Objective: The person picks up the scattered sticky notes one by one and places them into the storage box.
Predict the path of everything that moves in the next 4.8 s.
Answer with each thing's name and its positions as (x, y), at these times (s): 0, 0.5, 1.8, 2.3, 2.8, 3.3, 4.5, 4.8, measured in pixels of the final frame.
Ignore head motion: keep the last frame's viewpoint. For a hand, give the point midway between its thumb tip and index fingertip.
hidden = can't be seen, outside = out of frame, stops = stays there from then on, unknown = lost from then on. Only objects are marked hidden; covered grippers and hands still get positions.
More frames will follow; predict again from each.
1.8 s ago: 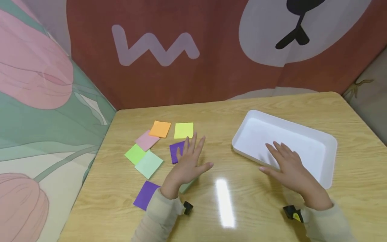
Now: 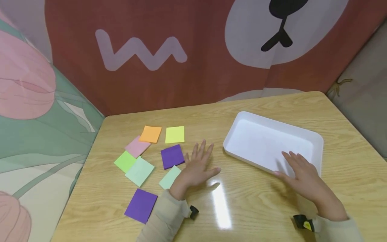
right hand: (281, 162) (286, 162) (296, 158) (303, 159) (306, 161) (304, 164) (309, 165) (310, 167)

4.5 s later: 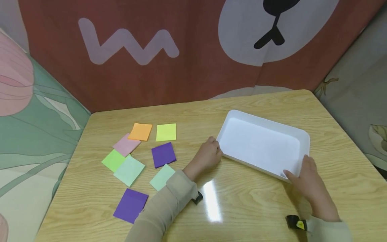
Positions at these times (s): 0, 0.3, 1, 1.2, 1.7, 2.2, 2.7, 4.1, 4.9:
white plastic storage tray: (264, 144) (262, 145) (259, 151) (257, 152) (255, 153) (251, 156) (245, 161) (228, 166) (223, 165)
left hand: (221, 151) (220, 153) (217, 162) (216, 163) (212, 160) (208, 168) (203, 176) (186, 187) (186, 184)
right hand: (298, 162) (299, 164) (308, 166) (306, 166) (305, 166) (300, 166) (294, 167) (273, 166) (268, 164)

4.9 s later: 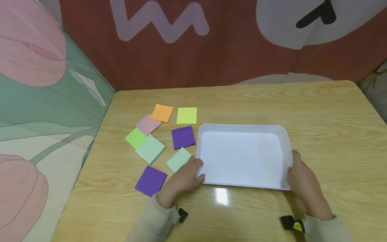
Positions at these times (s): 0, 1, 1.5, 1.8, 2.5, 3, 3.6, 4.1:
mint green sticky note pad: (180, 161) (180, 161) (184, 162) (184, 161) (179, 158) (191, 148) (213, 147) (220, 148)
left hand: (204, 170) (188, 164) (189, 163) (187, 163) (179, 158) (191, 148) (214, 148) (221, 149)

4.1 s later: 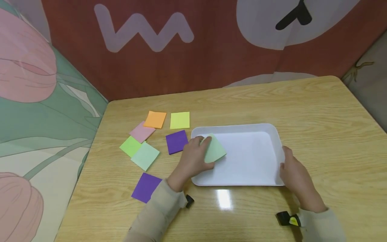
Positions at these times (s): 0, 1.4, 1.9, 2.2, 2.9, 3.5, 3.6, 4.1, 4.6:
left hand: (214, 151) (217, 152) (215, 149) (215, 150) (190, 140) (188, 144) stops

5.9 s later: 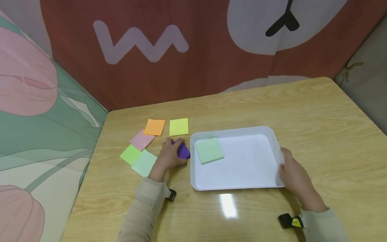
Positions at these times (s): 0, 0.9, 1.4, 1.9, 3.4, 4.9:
purple sticky note pad: (181, 151) (177, 146) (187, 146) (199, 146) (210, 149) (210, 148)
left hand: (187, 151) (183, 145) (192, 144) (205, 146) (218, 151) (214, 152)

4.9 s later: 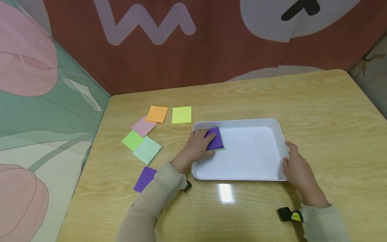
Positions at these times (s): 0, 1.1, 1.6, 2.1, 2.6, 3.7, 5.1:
purple sticky note pad: (146, 179) (146, 179) (146, 179) (146, 179) (153, 178) (159, 176) (194, 146)
left hand: (217, 143) (185, 156) (175, 167) (169, 173) (164, 171) (165, 174) (202, 149)

